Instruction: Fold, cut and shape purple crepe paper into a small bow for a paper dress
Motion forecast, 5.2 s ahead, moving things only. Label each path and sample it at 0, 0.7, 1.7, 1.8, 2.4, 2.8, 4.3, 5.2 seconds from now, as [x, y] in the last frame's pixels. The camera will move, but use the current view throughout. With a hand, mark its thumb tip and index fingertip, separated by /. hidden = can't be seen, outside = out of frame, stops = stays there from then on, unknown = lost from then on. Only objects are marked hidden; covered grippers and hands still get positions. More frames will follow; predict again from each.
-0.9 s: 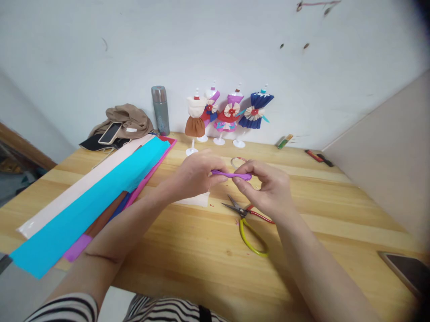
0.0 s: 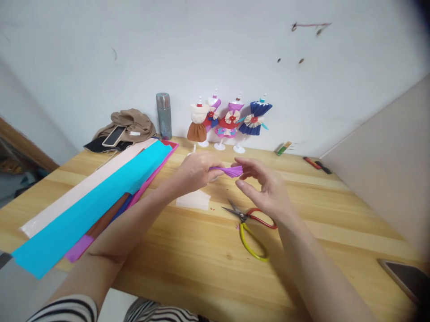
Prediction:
right hand: [236, 180]/[234, 161] [247, 174]/[239, 173] [233, 183]/[234, 169] [231, 182]/[233, 170] [238, 174]/[241, 178] [234, 176]/[238, 179] [230, 174]/[233, 178] [232, 176]/[229, 170]

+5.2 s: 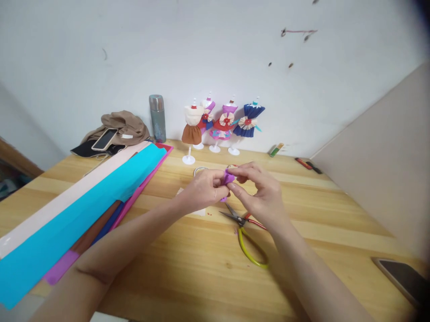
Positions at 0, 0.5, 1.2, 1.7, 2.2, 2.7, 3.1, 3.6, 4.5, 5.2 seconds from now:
folded purple crepe paper: [228, 181] [227, 177] [231, 172] [234, 173] [234, 174] [236, 175] [235, 173] [236, 177] [233, 182] [232, 174]
left hand: [231, 192]/[231, 192] [227, 186]/[238, 185] [229, 179]/[234, 184] [228, 180]/[234, 185] [231, 180]/[232, 186] [241, 182]/[243, 185] [231, 180]/[235, 185] [226, 182]/[229, 189] [230, 186]/[222, 195] [228, 176]/[233, 184]
right hand: [229, 181]/[226, 174] [232, 179]/[230, 181] [240, 176]/[234, 178] [233, 179]/[238, 157] [230, 182]/[230, 159] [230, 185]/[228, 172] [234, 178]/[234, 176] [229, 182]/[231, 176] [225, 186]/[233, 186] [237, 180]/[236, 179]

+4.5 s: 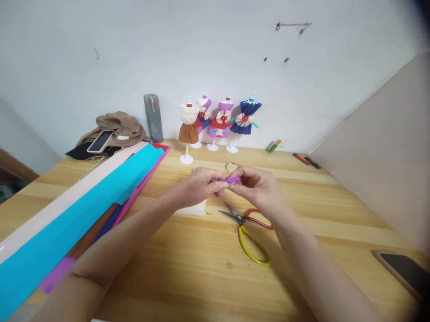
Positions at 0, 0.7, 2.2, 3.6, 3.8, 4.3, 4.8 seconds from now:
folded purple crepe paper: [231, 181] [229, 173] [221, 164] [216, 164] [216, 164] [214, 163] [214, 161]
scissors with yellow and red handles: [241, 220] [241, 220] [233, 186] [229, 185] [229, 186] [229, 188] [235, 213]
left hand: [228, 185]/[220, 195] [226, 175]/[231, 183] [225, 167]/[219, 186] [215, 167]/[217, 177] [214, 167]/[217, 176] [217, 165]/[216, 175] [220, 160]/[219, 173]
right hand: [223, 185]/[231, 185] [234, 179]/[234, 177] [229, 199]/[214, 181] [221, 193]/[215, 186] [220, 195]/[216, 188] [215, 194]/[218, 188] [244, 213]/[237, 218]

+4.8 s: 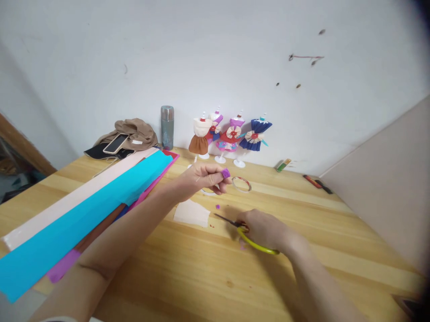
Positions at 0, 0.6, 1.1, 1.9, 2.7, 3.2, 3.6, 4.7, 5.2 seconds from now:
folded purple crepe paper: [225, 174] [233, 188] [238, 196] [232, 184] [242, 202] [241, 204] [251, 202] [247, 200] [241, 197]
scissors with yellow and red handles: [240, 228] [230, 230] stops
left hand: [231, 174]/[228, 185] [234, 188]/[237, 195] [237, 197]/[239, 196] [247, 194]/[240, 198] [230, 205]/[228, 212] [230, 204]/[229, 203] [242, 205]/[250, 195] [235, 201]/[248, 198] [239, 197]/[242, 205]
right hand: [249, 229]/[241, 233] [237, 203]/[232, 188] [242, 197]/[244, 204] [237, 196]/[239, 200] [235, 208]/[239, 201] [237, 205]/[244, 206] [243, 202]/[251, 203] [240, 198]/[244, 201] [238, 199]/[243, 202]

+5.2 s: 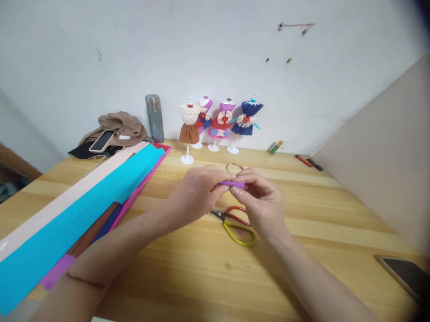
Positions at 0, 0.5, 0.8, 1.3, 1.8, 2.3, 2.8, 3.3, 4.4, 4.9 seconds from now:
folded purple crepe paper: [232, 184] [215, 163] [217, 165] [221, 168] [218, 164] [217, 165] [219, 166] [216, 164] [214, 167] [213, 170]
scissors with yellow and red handles: [224, 217] [225, 218] [235, 222] [253, 198] [228, 186] [230, 185] [230, 185] [228, 186] [224, 189] [226, 194]
left hand: [231, 184]/[234, 191] [215, 168]/[215, 169] [219, 170]/[216, 171] [222, 172]/[224, 172] [217, 167]/[221, 164] [217, 168]/[218, 169] [219, 169]/[219, 171] [217, 168]/[216, 170] [218, 169]/[215, 173] [215, 170]/[213, 176]
right hand: [229, 186]/[234, 189] [239, 226]/[220, 205] [242, 231]/[233, 218] [243, 220]/[237, 188] [216, 199]/[217, 171] [218, 199]/[219, 175] [219, 196]/[221, 174] [219, 197]/[220, 180] [213, 195]/[214, 186] [216, 195]/[216, 189]

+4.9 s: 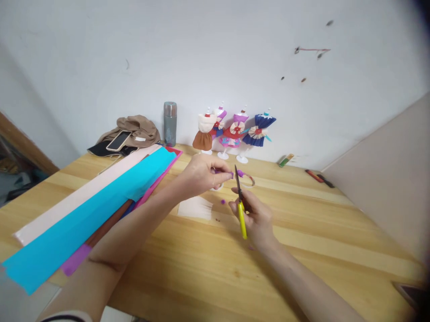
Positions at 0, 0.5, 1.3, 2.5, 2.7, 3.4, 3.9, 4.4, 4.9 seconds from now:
folded purple crepe paper: [230, 175] [230, 171] [234, 178] [246, 175] [245, 174] [245, 183] [229, 192] [211, 211] [212, 221]
scissors with yellow and red handles: [241, 199] [240, 227] stops
left hand: [233, 176]/[230, 182] [232, 170]/[229, 177] [240, 181]/[245, 165] [245, 182]/[236, 177] [251, 187]/[251, 165] [244, 181]/[246, 186] [228, 174]/[229, 185] [207, 205]/[209, 218] [203, 223]/[209, 220]
right hand: [230, 200]/[230, 194] [248, 237]/[232, 219] [239, 184]/[239, 175] [260, 176]/[259, 176] [261, 176]/[259, 178] [239, 190]/[239, 178] [235, 196]/[235, 201] [210, 212]/[209, 214] [210, 224]/[209, 226]

